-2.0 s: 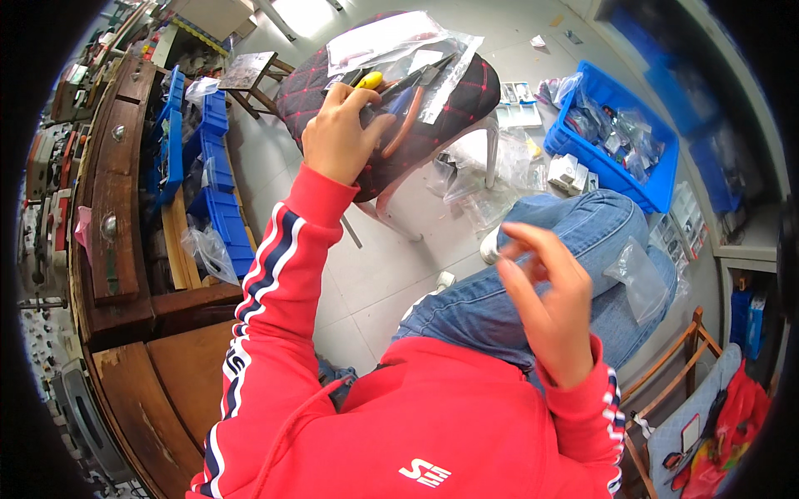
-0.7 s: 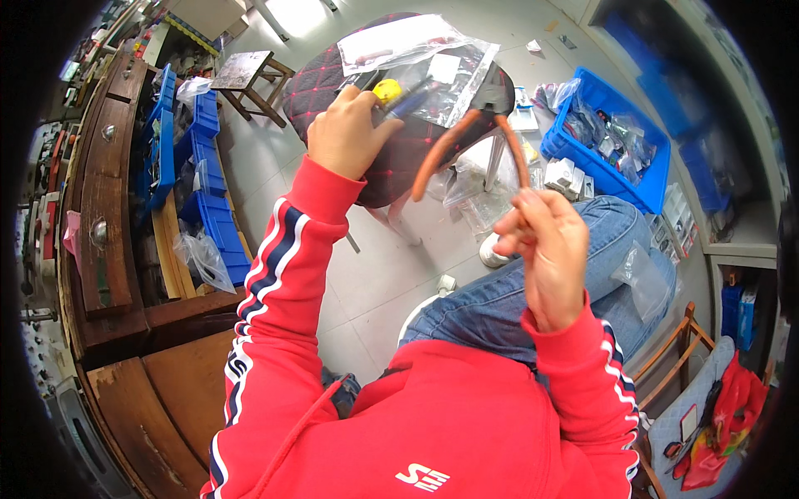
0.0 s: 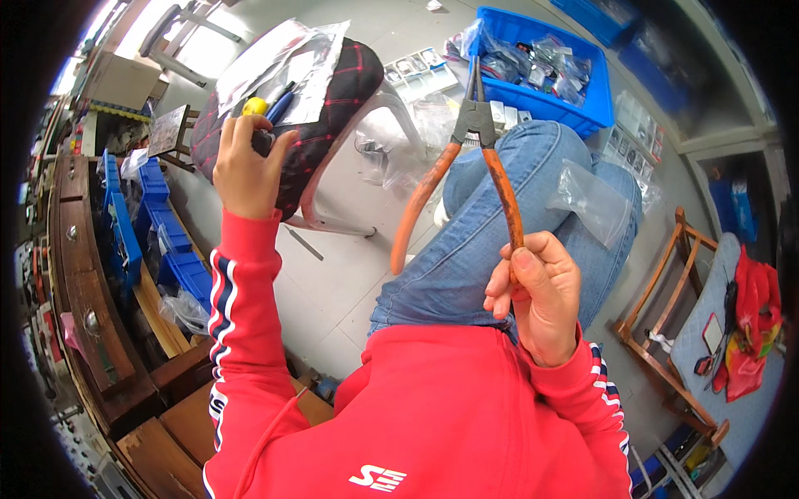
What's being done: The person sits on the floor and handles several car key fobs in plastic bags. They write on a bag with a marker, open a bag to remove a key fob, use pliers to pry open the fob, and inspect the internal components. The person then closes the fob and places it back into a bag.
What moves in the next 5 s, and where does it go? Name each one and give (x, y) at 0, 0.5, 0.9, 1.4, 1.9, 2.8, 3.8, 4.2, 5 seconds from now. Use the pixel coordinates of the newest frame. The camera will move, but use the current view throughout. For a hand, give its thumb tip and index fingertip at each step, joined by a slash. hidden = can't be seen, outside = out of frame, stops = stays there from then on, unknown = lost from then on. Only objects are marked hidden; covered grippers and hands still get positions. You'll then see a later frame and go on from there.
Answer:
orange-handled pliers: (474, 137) (588, 232) (600, 274) (564, 306) (548, 302) (511, 331) (513, 331) (551, 324) (540, 313)
black car key fob: (262, 141) (409, 187) (533, 241) (538, 209) (528, 231) (486, 272) (492, 258) (510, 237) (555, 242)
black fob cover with orange dot: hidden hidden hidden (534, 209) (523, 235) (480, 274) hidden hidden hidden
left hand: (293, 129)/(274, 122) (570, 286)/(571, 268) (543, 189)/(579, 219) (522, 173)/(559, 193) (534, 205)/(545, 206) (499, 280)/(498, 259) (495, 272)/(503, 249) (507, 207)/(528, 197) (566, 252)/(568, 225)
right hand: (524, 251)/(508, 251) (590, 292)/(578, 226) (603, 324)/(562, 264) (573, 380)/(538, 308) (542, 356)/(544, 295) (511, 374)/(518, 326) (516, 373)/(521, 327) (545, 355)/(561, 313) (548, 251)/(547, 249)

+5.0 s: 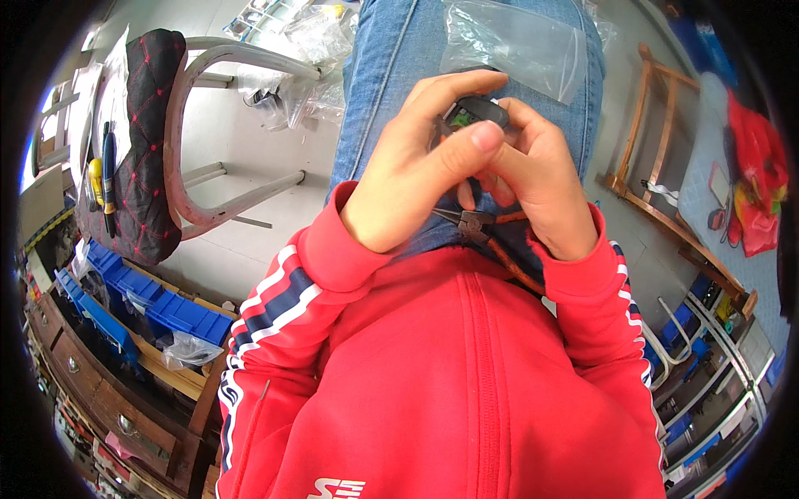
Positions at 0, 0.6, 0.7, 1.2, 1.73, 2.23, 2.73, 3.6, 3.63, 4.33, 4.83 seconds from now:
black car key fob: (474, 117) (516, 128) (505, 161) (495, 133) (495, 136) (496, 138) (496, 139) (499, 139) (498, 139) (456, 83) (484, 103)
black fob cover with orange dot: hidden (406, 129) (438, 158) (455, 180) (451, 184) (453, 185) (453, 186) (455, 187) (455, 187) (456, 150) (491, 120)
left hand: (489, 131)/(489, 86) (410, 95)/(443, 82) (432, 92)/(494, 126) (436, 89)/(519, 118) (402, 88)/(511, 114) (398, 89)/(512, 115) (429, 96)/(517, 119) (443, 101)/(519, 129) (440, 99)/(519, 127) (403, 74)/(468, 45) (429, 81)/(474, 50)
right hand: (467, 135)/(472, 129) (531, 118)/(524, 125) (524, 139)/(509, 137) (533, 170)/(541, 130) (524, 165)/(533, 118) (521, 172)/(538, 119) (518, 169)/(532, 118) (519, 160)/(528, 127) (519, 160)/(528, 127) (463, 184)/(481, 152) (522, 149)/(515, 139)

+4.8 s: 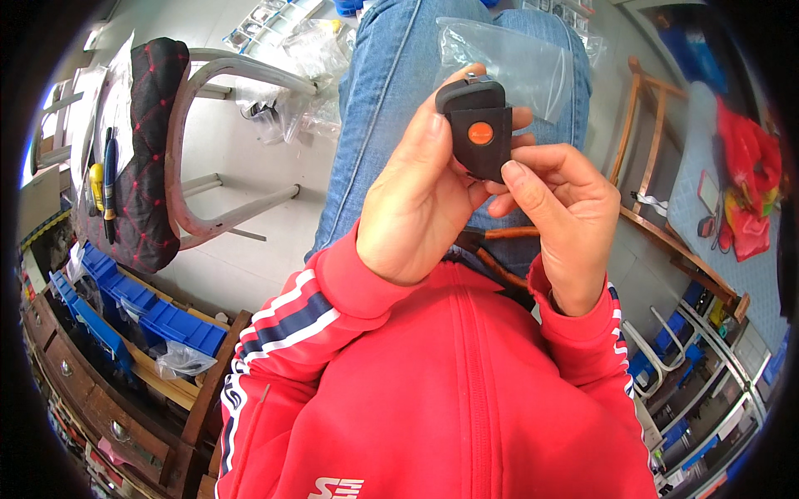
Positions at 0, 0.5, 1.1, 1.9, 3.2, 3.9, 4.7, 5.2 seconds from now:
black car key fob: (476, 125) (473, 130) (498, 167) (495, 166) (654, 100) (530, 84) (544, 122) hidden
black fob cover with orange dot: (482, 141) (475, 142) (496, 176) (493, 159) hidden hidden hidden hidden
small clear zip bag: (507, 62) (507, 62) (507, 62) (507, 62) (562, 105) (543, 101) (564, 110) (575, 138)
left hand: (424, 104)/(468, 72) (481, 137)/(481, 97) (505, 185)/(501, 105) (472, 129)/(506, 115) (624, 89)/(571, 18) (611, 91)/(601, 32) (569, 88)/(598, 52) (557, 123)/(591, 112)
right hand: (511, 168)/(504, 159) (501, 173)/(497, 166) (529, 170)/(505, 157) (576, 154)/(533, 133) (727, 128)/(707, 91) (615, 100)/(600, 63) (602, 111)/(596, 95) (599, 151)/(618, 137)

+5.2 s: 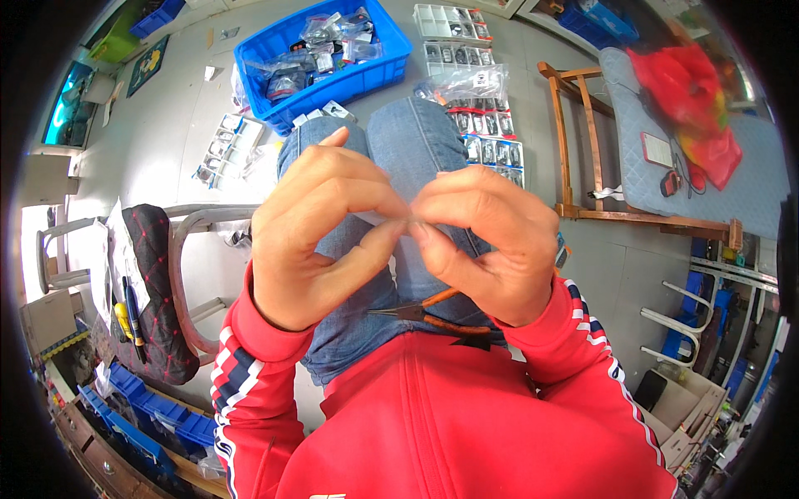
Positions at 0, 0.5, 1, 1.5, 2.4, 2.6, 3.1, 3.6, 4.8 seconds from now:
black car key fob: hidden hidden hidden (391, 209) (368, 164) (368, 164) (368, 164) (368, 164) (353, 177)
small clear zip bag: (407, 225) (396, 216) (387, 209) (379, 202) (364, 154) (364, 154) (364, 154) (364, 154) (347, 160)
black marker pen: (132, 322) (132, 322) (132, 322) (132, 322) (132, 278) (123, 287) (355, 331) (462, 236) (412, 131)
left hand: (387, 222)/(394, 208) (428, 229)/(418, 208) (428, 226)/(410, 207) (292, 205)/(288, 195) (141, 280)/(132, 279) (130, 280)/(122, 282) (367, 351)/(312, 284) (419, 279)/(407, 258) (331, 118)/(328, 137)
right hand: (425, 226)/(427, 211) (467, 225)/(455, 202) (467, 217)/(459, 203) (424, 176)/(423, 174) (442, 125)/(444, 85) (465, 144)/(462, 103) (336, 348)/(307, 316) (429, 240)/(421, 236) (379, 131)/(389, 109)

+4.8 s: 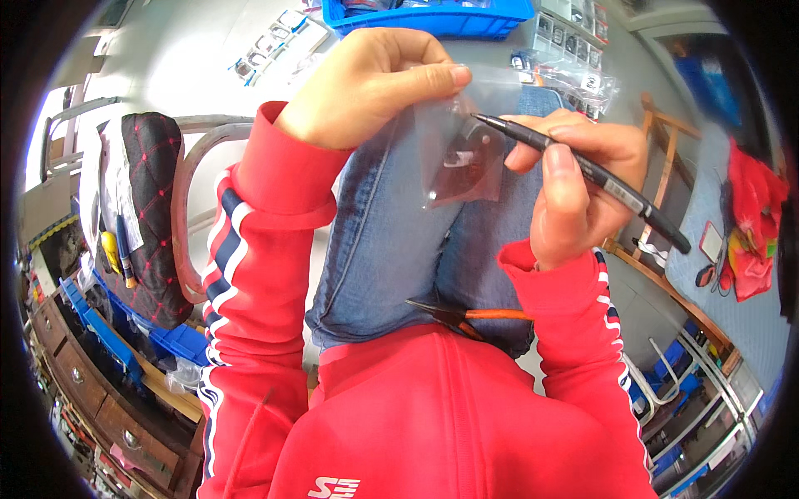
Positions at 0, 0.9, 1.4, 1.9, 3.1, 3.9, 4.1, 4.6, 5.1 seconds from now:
black car key fob: (459, 167) (451, 179) (448, 180) (444, 182) (441, 185) (446, 188) (447, 189) (450, 190) (464, 169)
small clear zip bag: (462, 143) (447, 156) (445, 157) (444, 158) (440, 161) (444, 173) (444, 173) (444, 173) (464, 158)
black marker pen: (581, 175) (539, 166) (544, 168) (549, 170) (553, 175) outside (397, 406) (73, 275) (125, 211)
left hand: (467, 81)/(445, 98) (451, 94)/(436, 113) (448, 95)/(431, 115) (445, 97)/(431, 116) (438, 99)/(425, 118) (375, 346)/(471, 127) (447, 293)/(459, 178) (96, 281)/(99, 263) (106, 231)/(96, 221)
right hand: (539, 147)/(566, 128) (490, 155)/(517, 138) (497, 152)/(523, 139) (513, 152)/(528, 141) (519, 155)/(534, 146) (490, 278)/(492, 233) (444, 284)/(463, 204) (531, 135)/(518, 104) (515, 108)/(505, 96)

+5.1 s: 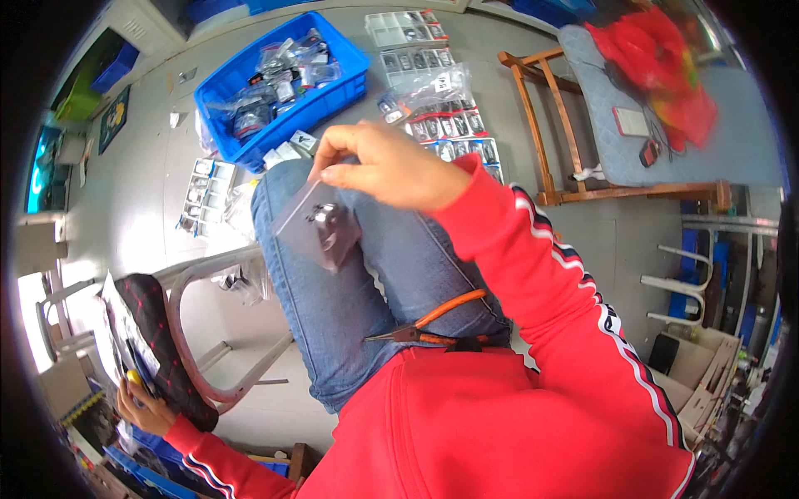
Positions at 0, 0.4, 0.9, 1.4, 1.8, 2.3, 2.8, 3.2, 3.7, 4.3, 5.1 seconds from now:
orange-handled pliers: (412, 333) (412, 333) (409, 333) (322, 221) (213, 72) (211, 61) (219, 55) (222, 71) (231, 69) (230, 61) hidden
black car key fob: (330, 231) (565, 93) (521, 179) (500, 163) (449, 121) (388, 122) (396, 128) (455, 152) (340, 103) (341, 127) (350, 88)
small clear zip bag: (318, 225) (578, 91) (532, 170) (512, 154) (455, 111) (394, 113) (400, 121) (454, 144) (344, 100) (341, 121) (347, 86)
large clear bag labelled XM38: (427, 92) (427, 92) (427, 92) (427, 92) (427, 92) (427, 92) (427, 92) (427, 92) (373, 76) (356, 88) (351, 104)
left hand: (130, 383)/(120, 378) (125, 414)/(115, 400) (403, 343)/(392, 330) (341, 247)/(325, 241) (206, 87)/(215, 116) (224, 75)/(221, 104) (207, 70)/(225, 87) (201, 89)/(224, 89) (207, 87)/(234, 99) (210, 80)/(235, 97) (214, 69)/(234, 99)
right hand: (325, 172)/(320, 166) (612, 108)/(605, 104) (555, 173)/(552, 173) (538, 157)/(533, 158) (483, 106)/(479, 108) (413, 103)/(412, 106) (418, 117)/(417, 119) (464, 137)/(467, 135) (368, 94)/(372, 93) (361, 113)/(362, 114) (349, 72)/(343, 74)

